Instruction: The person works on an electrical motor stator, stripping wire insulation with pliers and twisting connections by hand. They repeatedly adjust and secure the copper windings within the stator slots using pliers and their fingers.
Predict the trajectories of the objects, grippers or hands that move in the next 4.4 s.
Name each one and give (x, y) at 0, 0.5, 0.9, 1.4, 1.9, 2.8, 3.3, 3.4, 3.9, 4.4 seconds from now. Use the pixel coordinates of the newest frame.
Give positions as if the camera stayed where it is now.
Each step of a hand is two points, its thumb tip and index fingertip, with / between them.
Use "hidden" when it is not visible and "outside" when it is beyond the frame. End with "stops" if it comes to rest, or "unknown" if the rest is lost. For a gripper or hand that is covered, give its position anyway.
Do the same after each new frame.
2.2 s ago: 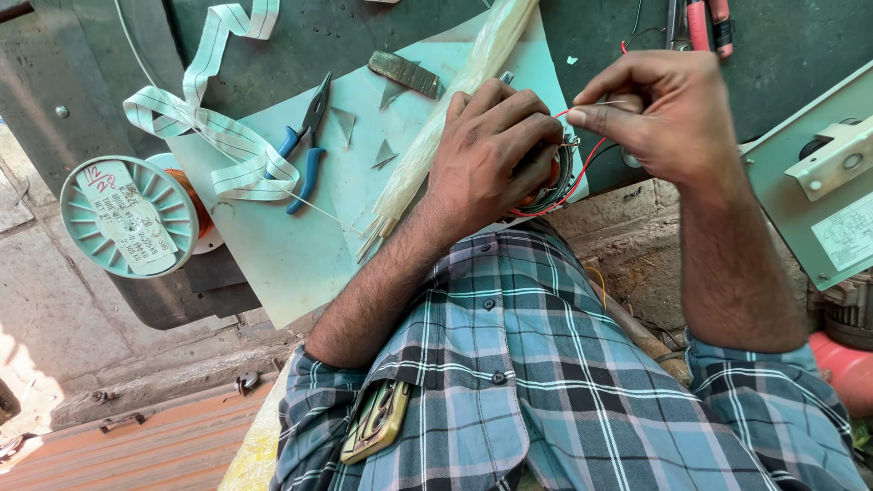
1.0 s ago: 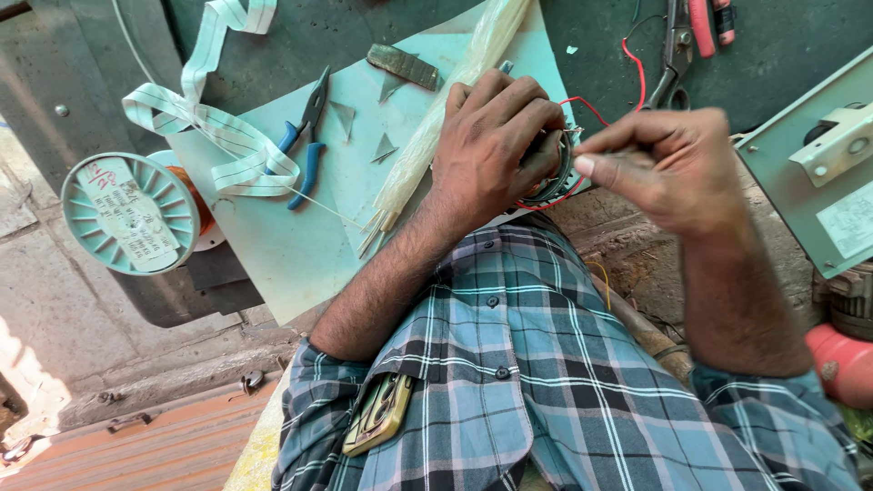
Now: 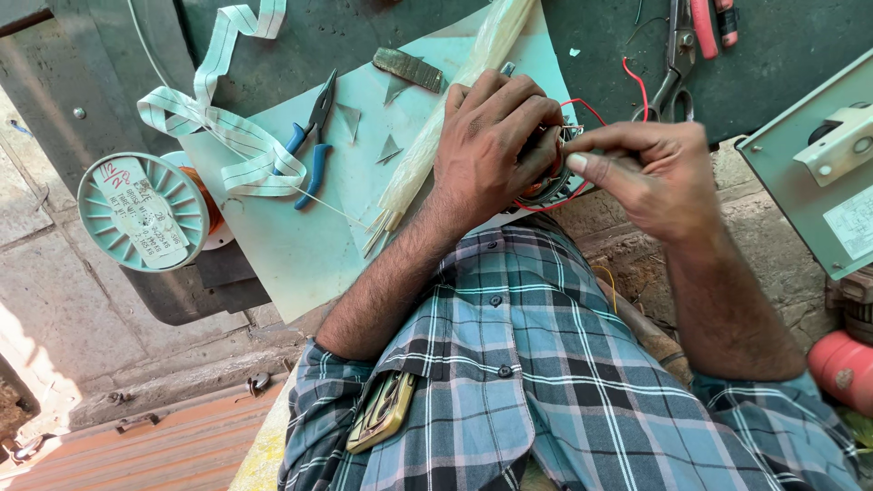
right hand: (575, 162)/(575, 145) (569, 124)/(573, 107) (571, 169)/(573, 150) (578, 171)/(577, 129) (575, 183)/(579, 130) (577, 167)/(580, 138) (625, 109)/(638, 67) (610, 114)/(615, 75) (599, 123)/(601, 90) (595, 122)/(593, 92)

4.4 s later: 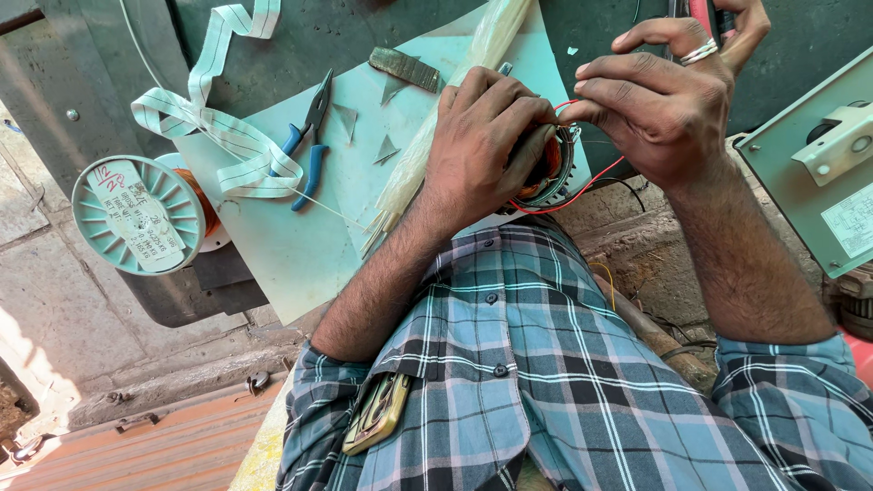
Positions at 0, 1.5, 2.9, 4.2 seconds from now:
right hand: (589, 119)/(586, 89) (564, 166)/(571, 148) (564, 163)/(564, 144) (562, 139)/(573, 125)

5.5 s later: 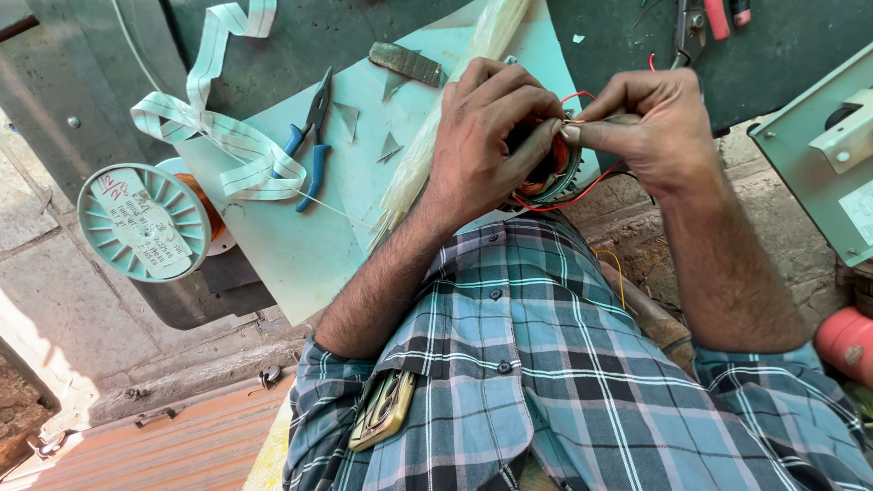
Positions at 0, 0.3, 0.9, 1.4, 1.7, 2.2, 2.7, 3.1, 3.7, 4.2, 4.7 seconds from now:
right hand: (570, 134)/(583, 121) (568, 160)/(572, 146) (572, 117)/(575, 101) (577, 158)/(580, 141) (591, 118)/(596, 103) (577, 142)/(584, 127) (587, 140)/(589, 125) (576, 122)/(579, 104) (656, 140)/(658, 110) (583, 123)/(591, 106) (584, 118)/(587, 101)

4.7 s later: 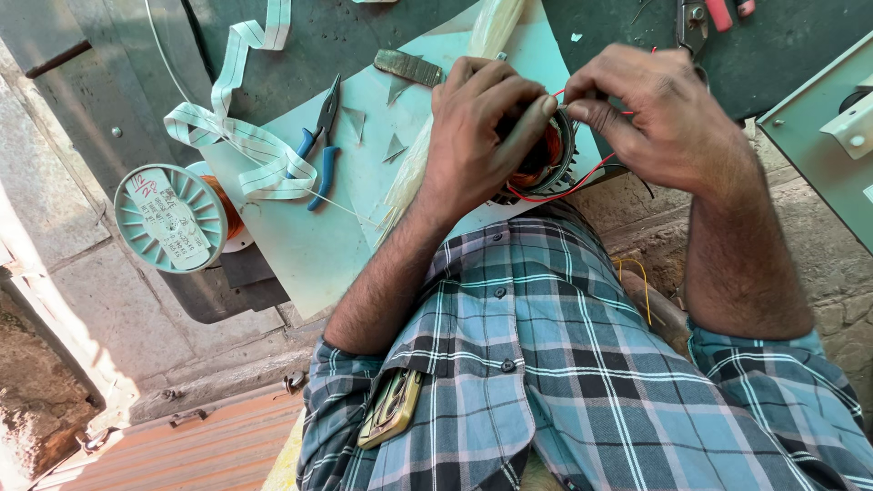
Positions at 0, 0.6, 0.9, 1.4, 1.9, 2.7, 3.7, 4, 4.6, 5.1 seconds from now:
motor stator with copper windings and red leads: (535, 150) (533, 150) (527, 147) (521, 145) (514, 143) (514, 142) (517, 144) stops
right hand: (572, 110)/(575, 93) (576, 89)/(577, 93) (598, 116)/(613, 95) (561, 129)/(562, 113) (567, 106)/(573, 96) (573, 132)/(574, 124) (574, 133)/(580, 126) (573, 93)/(578, 81) (575, 132)/(577, 124) (560, 119)/(569, 110)

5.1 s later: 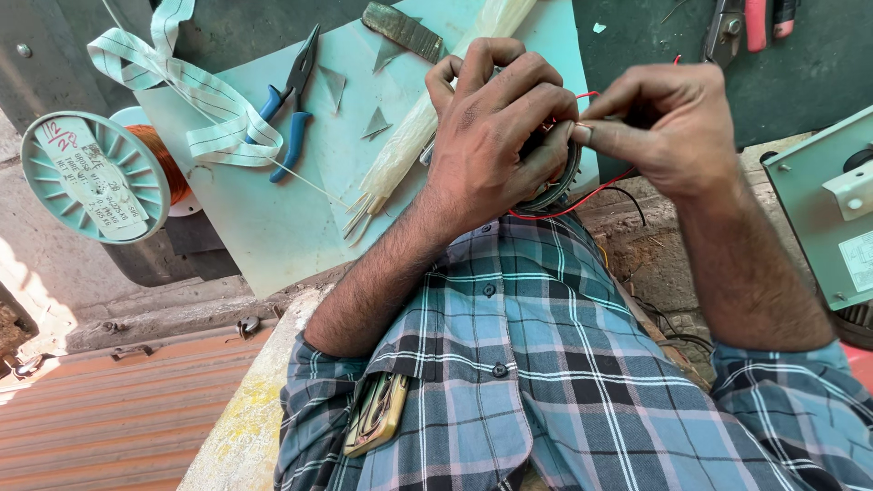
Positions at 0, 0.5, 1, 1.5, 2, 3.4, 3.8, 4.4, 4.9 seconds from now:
right hand: (578, 128)/(590, 120) (602, 127)/(609, 119) (581, 149)/(588, 135) (616, 103)/(624, 89) (576, 168)/(580, 153) (591, 89)/(602, 79) (581, 155)/(586, 139) (587, 121)/(594, 103) (644, 164)/(651, 124)

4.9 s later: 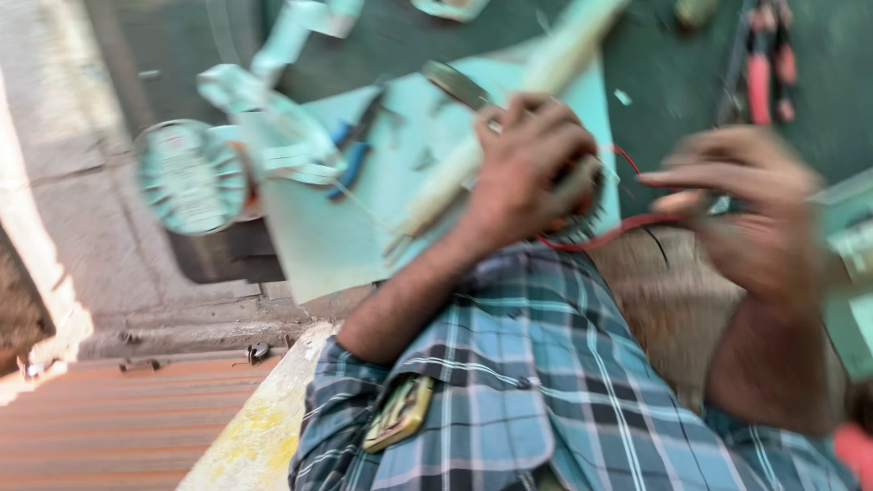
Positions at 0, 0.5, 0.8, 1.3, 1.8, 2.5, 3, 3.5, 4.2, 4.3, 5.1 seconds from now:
motor stator with copper windings and red leads: (562, 194) (575, 205) (573, 206) (568, 208) (567, 208) (573, 197) (579, 202) stops
left hand: (591, 169)/(587, 155) (602, 177)/(598, 159) (600, 183)/(599, 162) (607, 181)/(612, 155) (610, 184)/(609, 163) (615, 177)/(611, 159) (608, 178)/(606, 163) (605, 181)/(603, 168) stops
right hand: (655, 211)/(662, 178) (629, 181)/(621, 155) (628, 171)/(621, 164) (629, 171)/(629, 161) (627, 175)/(633, 157) (619, 191)/(627, 168) (623, 196)/(628, 188) (622, 185)/(629, 175) (603, 201)/(608, 190) (611, 211)/(613, 199) (608, 213)/(612, 203)

